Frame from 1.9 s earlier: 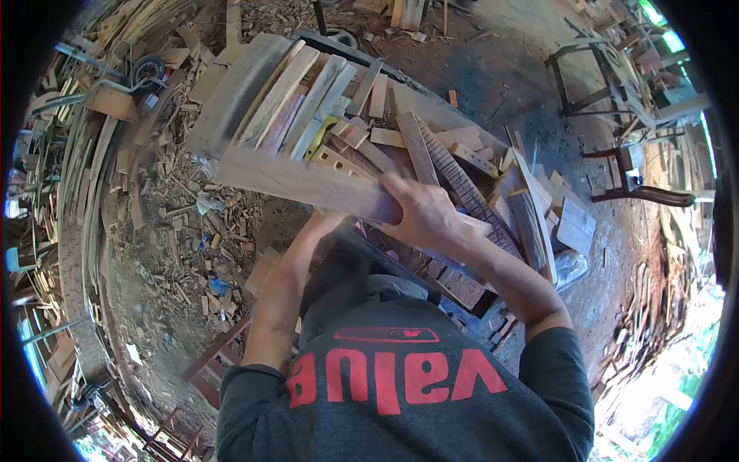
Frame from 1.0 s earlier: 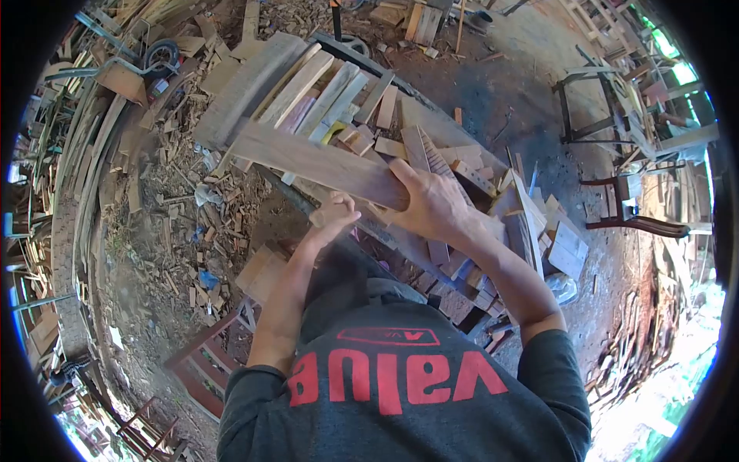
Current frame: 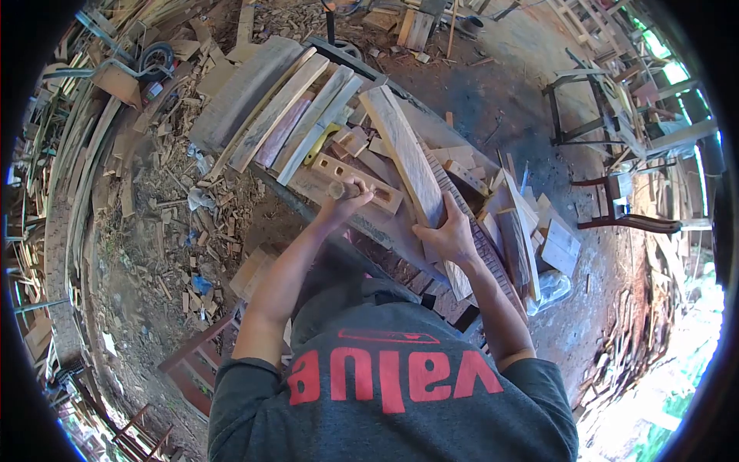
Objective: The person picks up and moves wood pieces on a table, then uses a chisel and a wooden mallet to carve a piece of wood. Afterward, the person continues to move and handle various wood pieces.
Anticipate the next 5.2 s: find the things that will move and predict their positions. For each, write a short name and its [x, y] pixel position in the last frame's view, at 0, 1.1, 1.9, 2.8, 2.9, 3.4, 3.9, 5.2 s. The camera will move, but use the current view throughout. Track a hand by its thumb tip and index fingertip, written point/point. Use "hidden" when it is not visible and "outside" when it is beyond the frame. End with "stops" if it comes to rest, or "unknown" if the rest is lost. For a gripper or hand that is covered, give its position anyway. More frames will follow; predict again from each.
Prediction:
curved wooden plank mallet: [420, 185] [386, 234] [440, 191] [360, 184] [399, 187] [372, 141] [380, 163] [410, 153]
wooden-handled chisel: [345, 191] hidden [333, 194] [334, 189] [334, 189] [334, 186] [340, 185] [341, 176]
left hand: [370, 195]/[361, 196] [371, 216]/[366, 211] [361, 193]/[354, 189] [363, 187]/[357, 189] [365, 190]/[359, 190] [358, 182]/[352, 185] [365, 184]/[360, 179] [367, 180]/[361, 180]
right hand: [419, 226]/[436, 203] [402, 259]/[410, 237] [431, 235]/[451, 220] [394, 204]/[399, 167] [416, 208]/[410, 177] [405, 192]/[416, 157] [409, 203]/[415, 164] [420, 207]/[435, 178]

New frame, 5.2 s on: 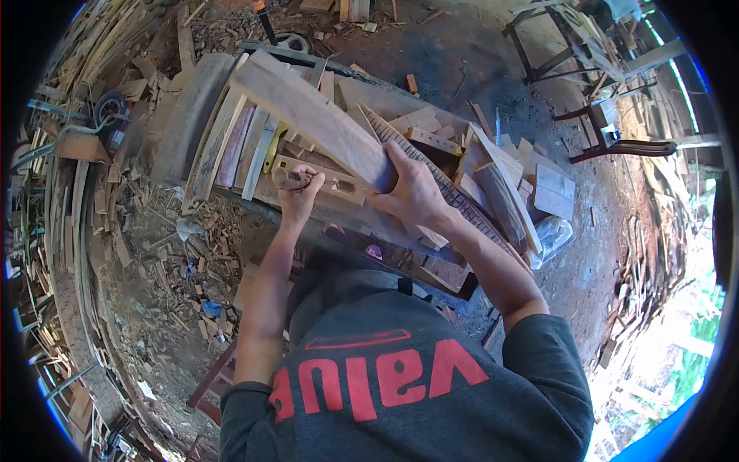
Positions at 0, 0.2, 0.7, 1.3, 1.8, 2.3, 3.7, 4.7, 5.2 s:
curved wooden plank mallet: [346, 141] [351, 149] [391, 179] [378, 225] [349, 277] [342, 292] [339, 274] [372, 230] [362, 240]
wooden-handled chisel: [294, 179] [310, 185] [319, 201] [278, 185] [259, 245] [235, 256] [274, 245] [321, 240] [294, 232]
left hand: [321, 175]/[315, 177] [328, 189]/[324, 179] [336, 203]/[334, 192] [286, 193]/[281, 189] [258, 253]/[256, 248] [237, 267]/[238, 262] [279, 256]/[280, 246] [321, 252]/[324, 239] [301, 249]/[302, 237]
right hand: [372, 196]/[382, 159] [378, 199]/[387, 161] [400, 235]/[418, 206] [370, 269]/[388, 252] [346, 309]/[363, 294] [334, 327]/[343, 308] [331, 305]/[348, 294] [348, 248]/[372, 245] [343, 254]/[363, 256]

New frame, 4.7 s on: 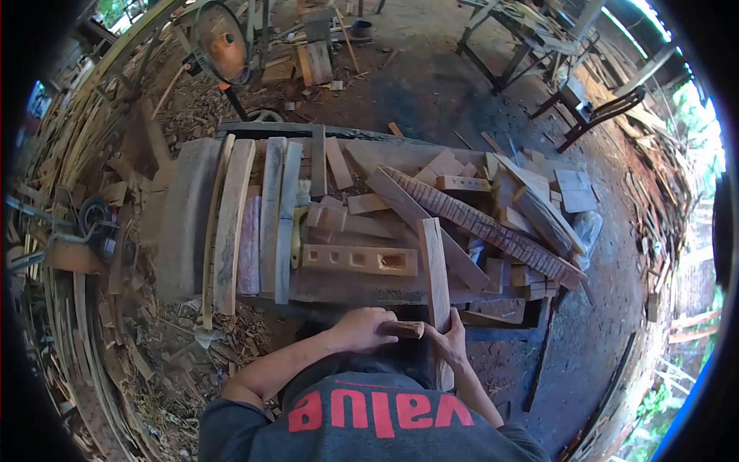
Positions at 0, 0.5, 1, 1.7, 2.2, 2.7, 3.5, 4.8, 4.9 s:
curved wooden plank mallet: [438, 298] [429, 311] [432, 307] [476, 319] [500, 319] [531, 370] [489, 333] [529, 365] [487, 322]
wooden-handled chisel: [390, 328] [364, 330] [380, 351] [451, 290] [450, 283] [444, 280] [437, 307] [445, 278] [444, 271]
left hand: [395, 341]/[393, 326] [379, 347]/[373, 332] [390, 364]/[382, 355] [463, 296]/[456, 286] [462, 286]/[454, 277] [454, 280]/[445, 275] [452, 296]/[439, 295] [458, 276]/[448, 272] [456, 270]/[447, 266]
right hand: [421, 326]/[440, 313] [413, 333]/[433, 326] [415, 330]/[433, 322] [447, 338]/[462, 327] [460, 339]/[480, 326] [473, 361]/[495, 349] [454, 359]/[475, 351] [471, 363]/[497, 352] [460, 352]/[481, 340]

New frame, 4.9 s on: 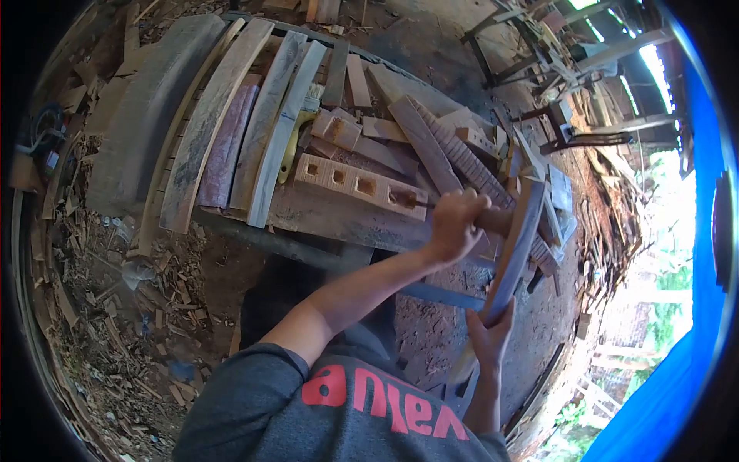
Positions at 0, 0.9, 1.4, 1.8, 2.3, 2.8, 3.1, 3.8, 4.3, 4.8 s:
curved wooden plank mallet: [506, 281] [536, 317] [532, 294] [572, 327] [518, 284] [502, 299] [519, 297] [508, 272] [482, 187] [575, 231]
wooden-handled chisel: [477, 216] [472, 217] [471, 216] [475, 221] [479, 235] [450, 244] [464, 187] [437, 149] [440, 162] [445, 177]
left hand: [487, 218]/[486, 209] [483, 219]/[483, 207] [480, 222]/[481, 207] [487, 219]/[482, 214] [485, 232]/[486, 226] [458, 247]/[464, 246] [490, 197]/[473, 179] [474, 159]/[452, 158] [470, 175]/[465, 170] [464, 190]/[465, 184]
right hand: [473, 313]/[496, 300] [486, 316]/[519, 302] [489, 311]/[510, 302] [516, 314]/[533, 308] [485, 311]/[502, 303] [469, 323]/[485, 312] [480, 321]/[496, 311] [465, 306]/[484, 289] [487, 255]/[511, 231] [507, 269]/[538, 250]

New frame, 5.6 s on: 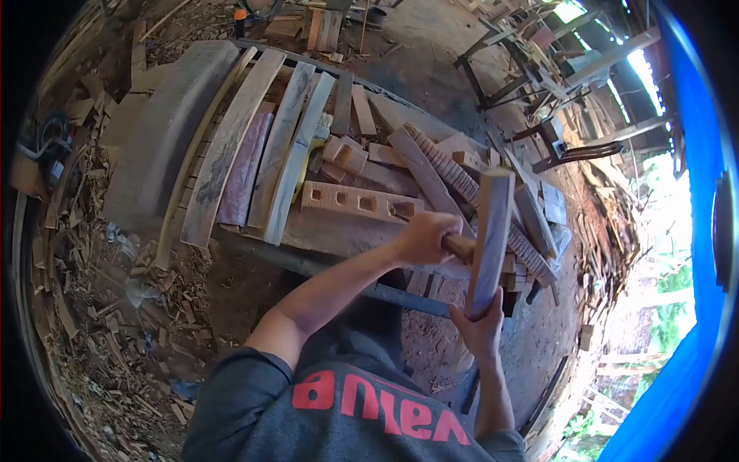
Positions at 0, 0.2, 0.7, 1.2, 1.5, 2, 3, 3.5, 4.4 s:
curved wooden plank mallet: [485, 271] [551, 297] [543, 282] [557, 236] [610, 254] [484, 214] [485, 258] [493, 274] [494, 288]
wooden-handled chisel: [446, 240] [448, 244] [445, 187] [437, 171] [444, 179] [442, 194] [435, 219] [436, 241] [435, 164]
left hand: [458, 247]/[453, 235] [456, 252]/[453, 239] [464, 195]/[466, 185] [459, 183]/[454, 182] [463, 190]/[459, 185] [464, 206]/[463, 197] [449, 234]/[442, 219] [446, 248]/[441, 235] [460, 170]/[446, 178]
right hand: [454, 310]/[485, 301] [486, 310]/[517, 305] [496, 302]/[522, 293] [498, 276]/[528, 259] [546, 258]/[579, 246] [470, 278]/[495, 254] [455, 304]/[484, 287] [449, 315]/[478, 309] [463, 314]/[482, 308]

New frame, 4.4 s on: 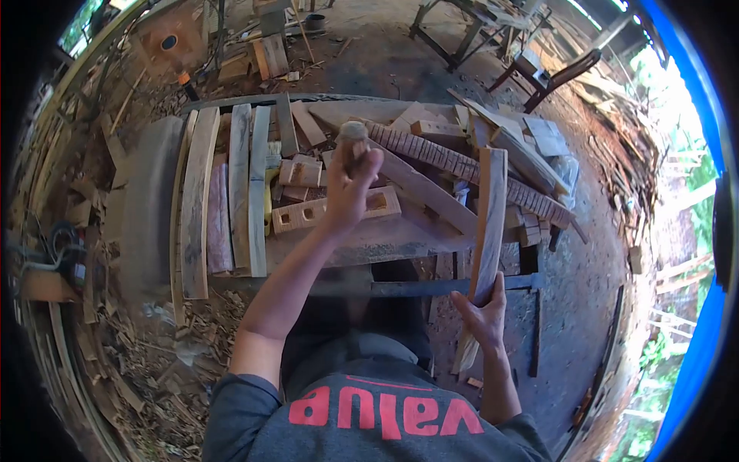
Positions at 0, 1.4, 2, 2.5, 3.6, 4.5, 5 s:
curved wooden plank mallet: [485, 254] [485, 103] [417, 133] [407, 173] [514, 128] [461, 151] [476, 125]
wooden-handled chisel: [352, 155] [376, 177] [357, 168] [362, 194] [366, 153] [388, 151] [381, 157]
left hand: [378, 150]/[373, 162] [389, 164]/[379, 171] [375, 166]/[363, 154] [373, 171]/[365, 165] [390, 154]/[378, 157] [408, 152]/[397, 141] [401, 161]/[392, 151]
right hand: [456, 293]/[479, 279] [460, 226]/[490, 166] [445, 232]/[469, 179] [446, 222]/[464, 162] [499, 194]/[523, 141] [480, 192]/[485, 154] [473, 193]/[484, 147]

